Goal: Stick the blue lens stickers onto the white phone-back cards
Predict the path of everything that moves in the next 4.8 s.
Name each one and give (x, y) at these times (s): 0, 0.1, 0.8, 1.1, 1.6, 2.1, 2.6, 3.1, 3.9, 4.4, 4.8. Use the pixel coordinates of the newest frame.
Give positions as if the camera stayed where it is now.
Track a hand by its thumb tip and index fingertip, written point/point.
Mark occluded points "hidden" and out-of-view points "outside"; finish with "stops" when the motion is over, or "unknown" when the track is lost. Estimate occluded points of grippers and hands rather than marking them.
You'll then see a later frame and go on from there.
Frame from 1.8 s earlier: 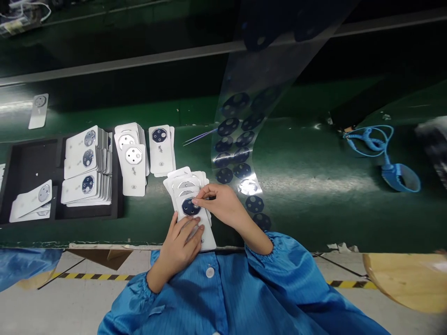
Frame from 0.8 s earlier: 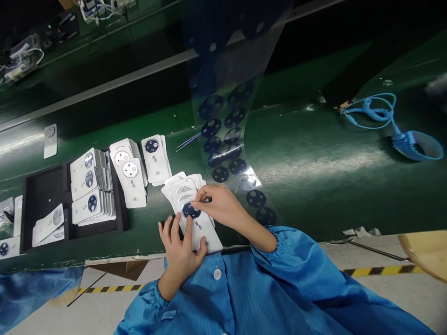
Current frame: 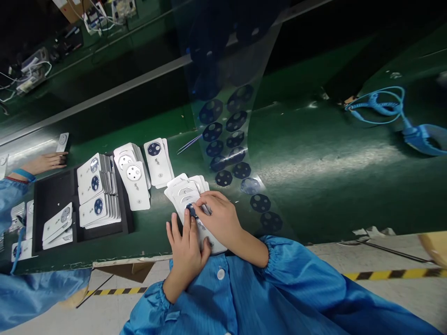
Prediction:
white phone-back card: (203, 230) (202, 230) (201, 229) (202, 226) (202, 223) (196, 219) (184, 209) (153, 162) stops
blue lens sticker: (193, 210) (192, 210) (191, 210) (192, 209) (192, 210) (187, 210) (176, 192) (147, 146) (149, 151) stops
clear film strip of blue stickers: (225, 123) (225, 123) (225, 123) (225, 123) (225, 123) (225, 123) (225, 123) (225, 123) (208, 74) (224, 65) (240, 54)
left hand: (202, 237)/(194, 217) (202, 236)/(194, 216) (201, 235)/(193, 216) (201, 237)/(196, 218) (196, 234)/(201, 213) (193, 227)/(184, 210) (180, 209)/(168, 193) (150, 150)/(141, 145) (223, 195)/(224, 172) (221, 201)/(222, 181) (230, 202)/(228, 194)
right hand: (197, 202)/(198, 208) (198, 203)/(197, 211) (193, 200)/(197, 184) (201, 200)/(201, 187) (209, 224)/(209, 213) (212, 227)/(213, 230) (213, 237)/(205, 233) (240, 225)/(229, 219) (231, 183)/(247, 157) (237, 198)/(227, 196) (247, 209)/(235, 206)

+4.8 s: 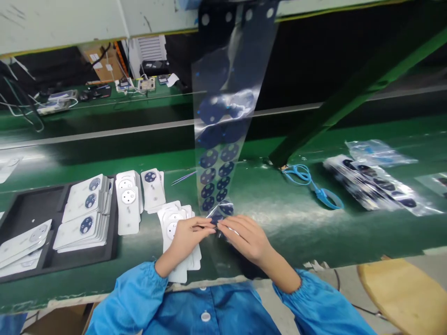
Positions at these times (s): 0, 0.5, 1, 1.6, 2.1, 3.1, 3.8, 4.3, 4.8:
white phone-back card: (173, 244) (173, 244) (173, 244) (173, 244) (175, 246) (182, 249) stops
blue lens sticker: (218, 222) (218, 223) (214, 229) (221, 248) (187, 239) (178, 232) stops
clear film strip of blue stickers: (222, 135) (226, 146) (219, 141) (215, 146) (220, 169) stops
left hand: (213, 228)/(211, 222) (214, 228)/(213, 229) (213, 226)/(212, 224) (210, 225)/(211, 219) (176, 265)/(177, 250) (178, 257)/(182, 248) stops
right hand: (226, 232)/(217, 228) (225, 234)/(217, 232) (222, 237)/(210, 231) (232, 251)/(225, 252) (193, 232)/(191, 238) (182, 227)/(183, 231) stops

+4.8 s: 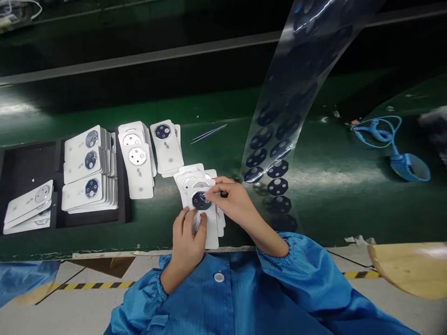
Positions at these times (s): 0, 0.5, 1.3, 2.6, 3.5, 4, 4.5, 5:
white phone-back card: (203, 216) (204, 216) (204, 216) (201, 229) (201, 229) (201, 229) (201, 220) (204, 218)
blue lens sticker: (201, 200) (202, 200) (203, 199) (169, 290) (194, 319) (192, 279) (200, 203) (200, 200)
purple tweezers: (209, 133) (209, 133) (209, 133) (200, 150) (224, 274) (210, 236) (209, 169) (218, 170)
left hand: (199, 224)/(205, 216) (198, 224)/(205, 216) (199, 224)/(206, 215) (159, 312)/(143, 272) (189, 325)/(165, 286) (191, 283)/(153, 257) (202, 243)/(218, 234) (217, 256)/(220, 230)
right hand: (207, 195)/(207, 199) (208, 195)/(206, 199) (208, 194)/(208, 198) (191, 132)/(197, 130) (217, 304)/(219, 272) (194, 246)/(214, 245) (201, 157)/(207, 172) (210, 162)/(215, 176)

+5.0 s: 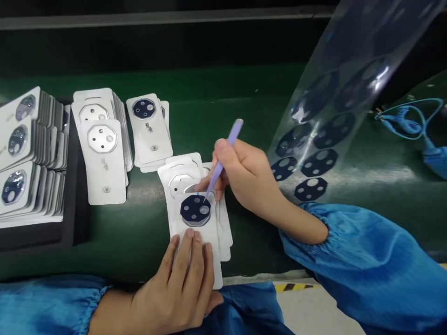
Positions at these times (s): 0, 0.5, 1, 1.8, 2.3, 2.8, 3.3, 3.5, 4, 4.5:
left hand: (219, 297)/(223, 255) (197, 264)/(221, 251) (200, 265)/(211, 248) (200, 270)/(212, 249) (200, 271)/(212, 249) (200, 269)/(213, 249) stops
right hand: (213, 140)/(217, 169) (214, 152)/(216, 176) (211, 158)/(215, 181) (211, 156)/(214, 183) (213, 154)/(215, 180) (213, 154)/(214, 180) (212, 155)/(216, 182) (213, 155)/(214, 182) (213, 158)/(212, 183) (214, 153)/(216, 182)

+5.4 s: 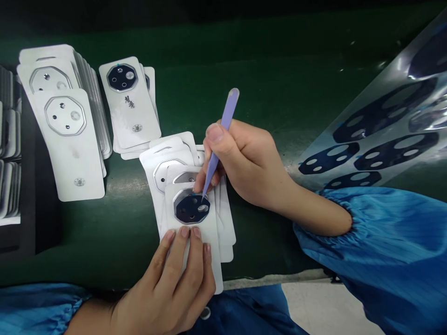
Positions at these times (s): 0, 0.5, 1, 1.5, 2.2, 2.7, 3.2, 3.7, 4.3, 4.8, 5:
white phone-back card: (194, 234) (194, 234) (195, 234) (196, 233) (196, 232) (195, 237) (196, 233) (182, 232) (165, 234) (133, 144) (118, 103)
blue lens sticker: (192, 208) (192, 208) (191, 209) (189, 209) (190, 207) (190, 206) (191, 206) (175, 201) (152, 205) (121, 114) (108, 74)
purple tweezers: (220, 142) (219, 142) (225, 146) (229, 150) (229, 155) (251, 145) (213, 127) (189, 131) (174, 105) (211, 134) (209, 122)
left hand: (198, 272)/(209, 250) (196, 269)/(210, 249) (198, 274)/(208, 250) (196, 277)/(207, 253) (228, 334)/(207, 255) (223, 325)/(211, 236) (219, 322)/(213, 221) (196, 264)/(206, 234) (198, 334)/(155, 272) unknown
right hand: (207, 123)/(209, 170) (201, 126)/(210, 168) (210, 124)/(211, 165) (213, 130)/(215, 167) (213, 146)/(210, 172) (296, 89)/(251, 145) (250, 86)/(214, 103) (227, 103)/(203, 109) (181, 138)/(181, 111) unknown

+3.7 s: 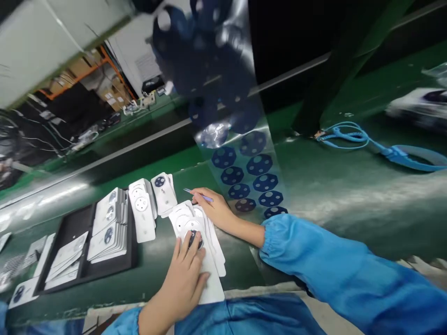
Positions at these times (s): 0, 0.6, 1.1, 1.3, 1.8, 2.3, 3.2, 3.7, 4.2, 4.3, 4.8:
white phone-back card: (203, 261) (190, 258) (171, 209) (164, 193) stops
blue lens sticker: (195, 238) (181, 239) (166, 197) (161, 184) stops
white phone-back card: hidden hidden (188, 252) (188, 252) (188, 252) (188, 252) (203, 253) (205, 253) stops
blue lens sticker: hidden hidden hidden hidden hidden (261, 215) (186, 223) (191, 231) stops
purple tweezers: (199, 195) (189, 183) (204, 198) (202, 193) stops
clear film strip of blue stickers: (234, 135) (234, 135) (234, 135) (213, 132) (210, 128) (206, 126) (220, 181) stops
left hand: (204, 271)/(207, 252) (202, 298)/(182, 267) unknown
right hand: (196, 194)/(191, 195) (186, 205)/(185, 195) (217, 211)/(206, 188) (264, 197)/(259, 161) (279, 233)/(265, 214) (283, 232)/(272, 245) (187, 218)/(188, 201) (195, 226)/(199, 222) (198, 228)/(199, 227) stops

